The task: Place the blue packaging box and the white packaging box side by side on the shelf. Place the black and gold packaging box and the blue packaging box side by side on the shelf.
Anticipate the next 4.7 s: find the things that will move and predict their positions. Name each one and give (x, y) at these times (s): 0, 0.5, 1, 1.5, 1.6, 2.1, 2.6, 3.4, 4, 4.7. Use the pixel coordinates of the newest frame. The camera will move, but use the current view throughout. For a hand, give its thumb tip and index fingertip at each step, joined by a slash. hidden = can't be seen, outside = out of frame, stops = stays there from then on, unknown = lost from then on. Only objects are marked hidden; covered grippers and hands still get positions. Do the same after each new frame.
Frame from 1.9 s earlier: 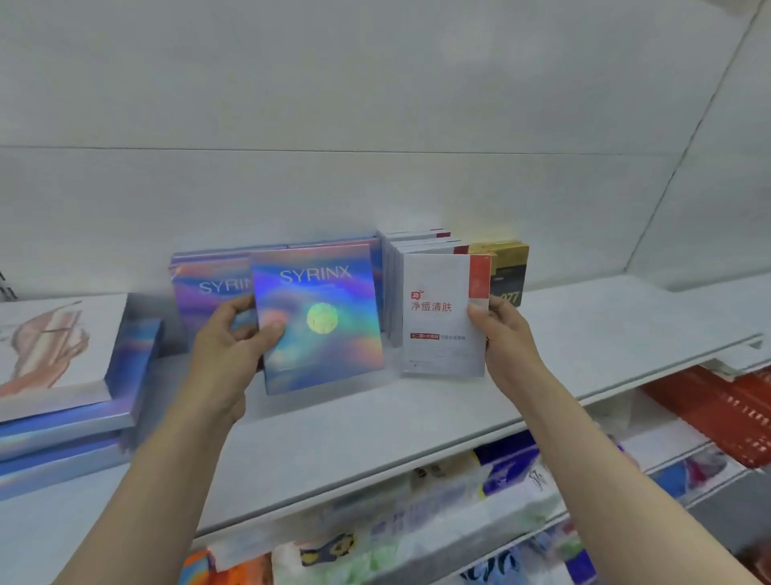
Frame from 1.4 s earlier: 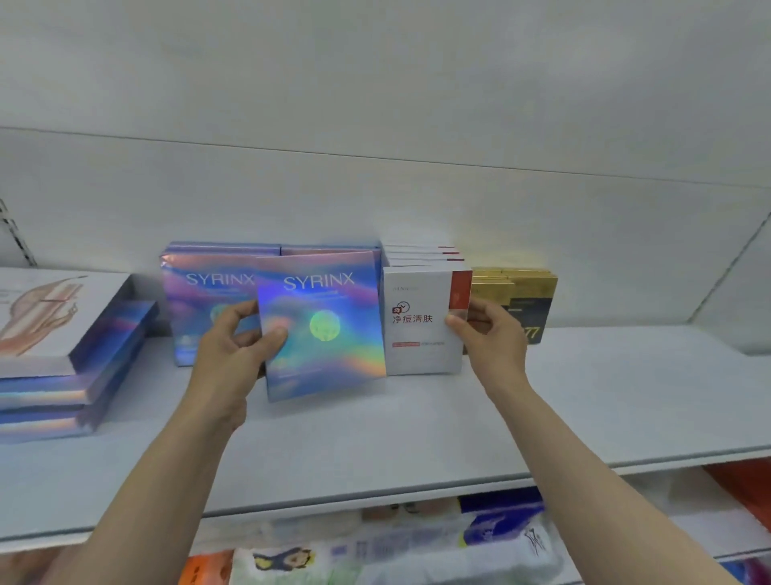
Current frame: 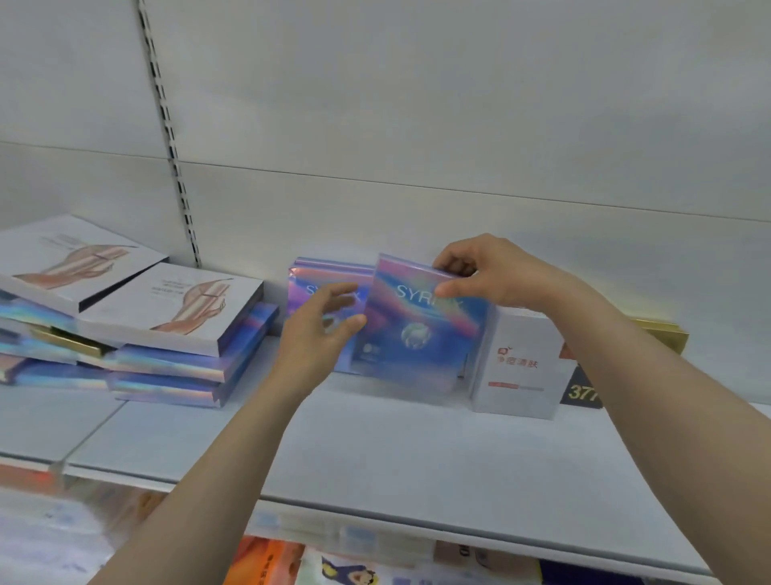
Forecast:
left hand: (362, 320)/(359, 289) (355, 319)/(346, 270) (352, 320)/(341, 272) (312, 277)/(288, 239) (276, 270)/(254, 232) outside outside outside outside outside
right hand: (435, 296)/(433, 281) (433, 302)/(434, 281) (428, 305)/(441, 274) (377, 274)/(387, 244) (343, 267)/(351, 235) outside/(10, 227) outside outside outside outside

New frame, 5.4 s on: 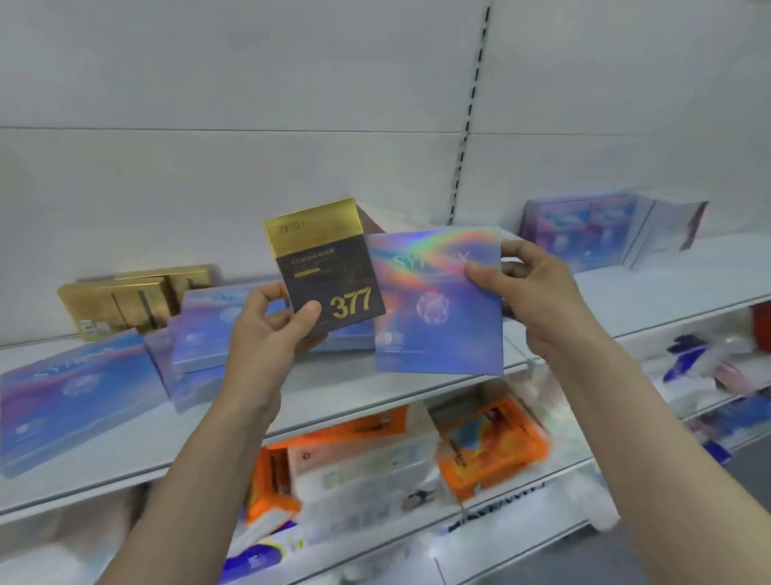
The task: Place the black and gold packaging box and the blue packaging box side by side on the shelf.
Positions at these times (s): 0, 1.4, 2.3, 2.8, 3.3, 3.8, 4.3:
black and gold 377 box: (325, 267) (579, 200) (630, 215) (683, 199) (767, 182) (729, 216) (715, 224)
blue holographic SYRINX box: (436, 302) (581, 242) (568, 244) (557, 244) stops
left hand: (314, 306)/(299, 292) (557, 222)/(542, 217) (592, 243)/(574, 241) (636, 227)/(621, 220) (701, 218)/(687, 192) (670, 225)/(663, 196) (667, 224)/(662, 196)
right hand: (467, 266)/(477, 254) (602, 220)/(596, 220) (577, 222)/(584, 219) (652, 207)/(643, 204) (760, 187)/(756, 181) (717, 219)/(714, 214) (692, 228)/(689, 221)

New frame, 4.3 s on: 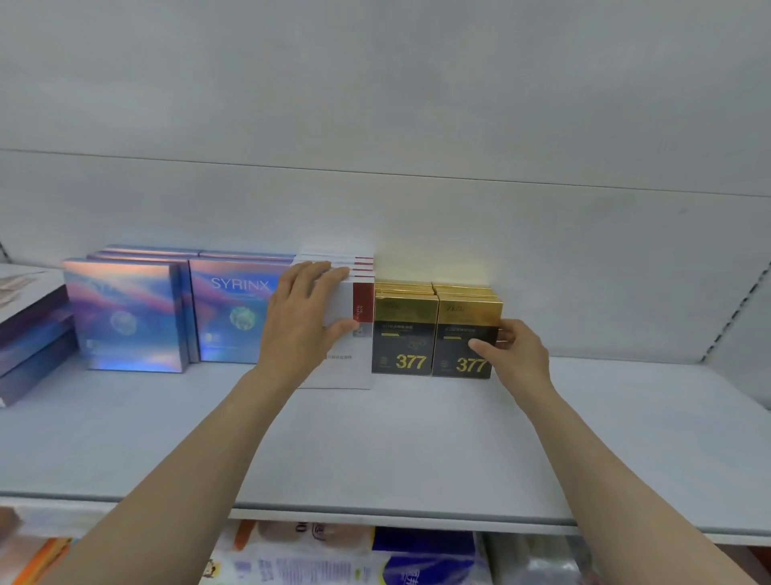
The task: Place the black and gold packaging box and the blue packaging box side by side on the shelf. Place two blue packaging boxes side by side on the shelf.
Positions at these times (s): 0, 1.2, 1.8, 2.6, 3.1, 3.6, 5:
left hand: (352, 321)/(337, 270) outside outside outside outside outside outside
right hand: (473, 337)/(492, 323) (39, 248)/(73, 200) outside outside outside outside outside

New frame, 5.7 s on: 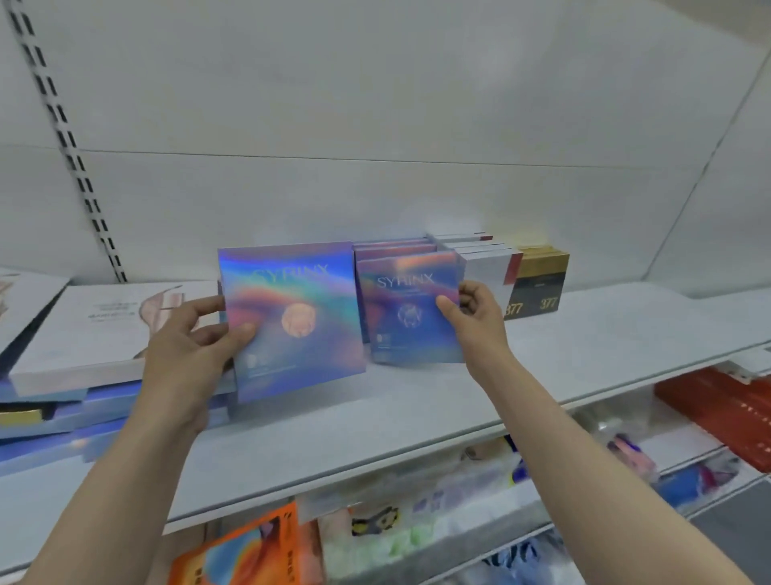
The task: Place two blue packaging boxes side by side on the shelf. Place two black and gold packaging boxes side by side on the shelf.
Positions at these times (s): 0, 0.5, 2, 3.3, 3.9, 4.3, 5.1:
blue holographic SYRINX box: (293, 318) (305, 314) (311, 317) stops
left hand: (254, 324)/(236, 298) (271, 322)/(253, 298) (279, 322)/(263, 304) (262, 265)/(212, 239) outside outside outside
right hand: (438, 298)/(449, 292) (421, 282)/(414, 248) (387, 277)/(383, 240) (343, 227)/(336, 196) outside outside outside

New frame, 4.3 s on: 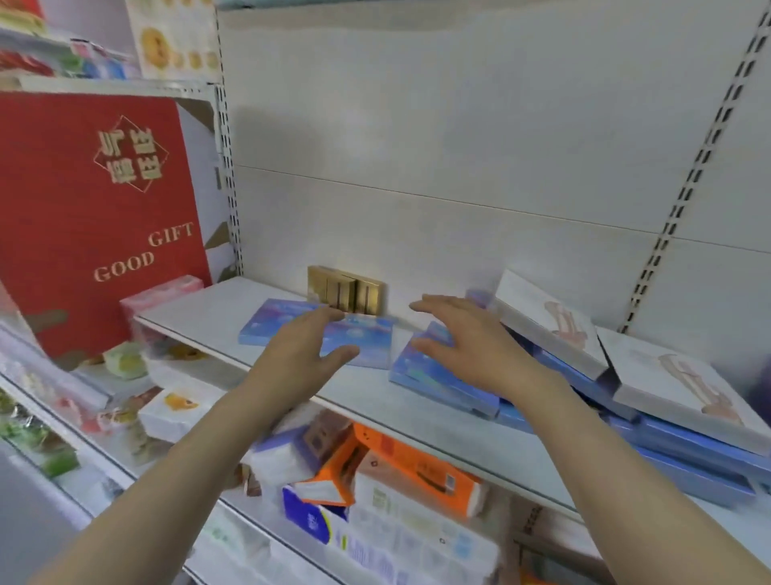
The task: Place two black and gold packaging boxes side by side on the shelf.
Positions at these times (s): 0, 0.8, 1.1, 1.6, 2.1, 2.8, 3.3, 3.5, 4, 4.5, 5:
black and gold 377 box: (330, 288) (314, 296) (310, 298) (328, 310) (331, 312) (355, 300) (643, 473) outside outside outside outside
black and gold 377 box: (366, 296) (341, 295) (346, 313) (358, 296) (353, 310) (398, 350) outside outside outside outside outside
left hand: (355, 346)/(343, 310) (304, 292)/(298, 277) (295, 291)/(294, 278) (310, 285)/(301, 280) (314, 299)/(310, 282) (330, 293)/(322, 263) (614, 495)/(577, 447) outside outside outside outside
right hand: (413, 337)/(410, 301) (330, 285)/(346, 276) (333, 300)/(349, 301) (351, 280)/(377, 268) (357, 292)/(374, 290) (411, 343)/(428, 301) outside outside outside outside outside

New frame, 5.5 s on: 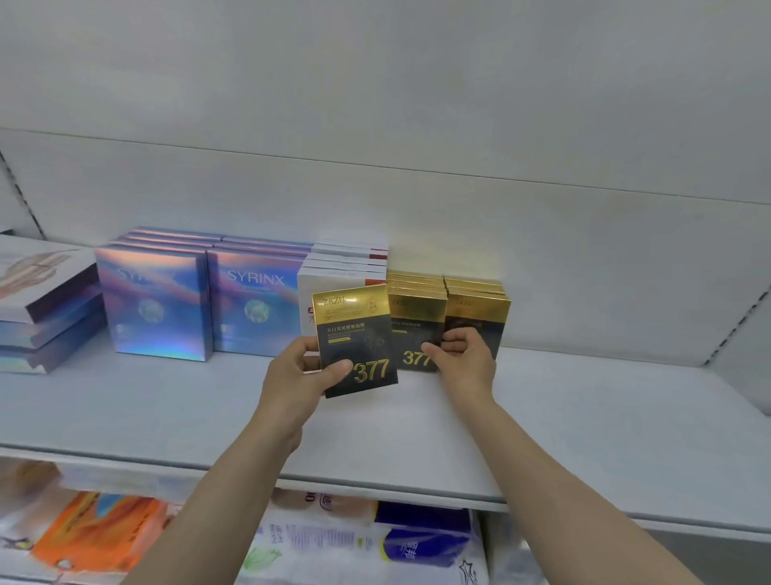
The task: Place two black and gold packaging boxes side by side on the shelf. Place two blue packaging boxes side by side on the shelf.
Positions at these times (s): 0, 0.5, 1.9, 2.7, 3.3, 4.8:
black and gold 377 box: (355, 340) (412, 321) (474, 337) (450, 351) hidden hidden
left hand: (350, 358)/(337, 344) (393, 336)/(374, 312) (379, 316)/(366, 265) (274, 293)/(250, 242) outside outside
right hand: (425, 340)/(444, 334) (433, 323)/(439, 309) (463, 340)/(491, 323) (382, 275)/(394, 233) outside outside

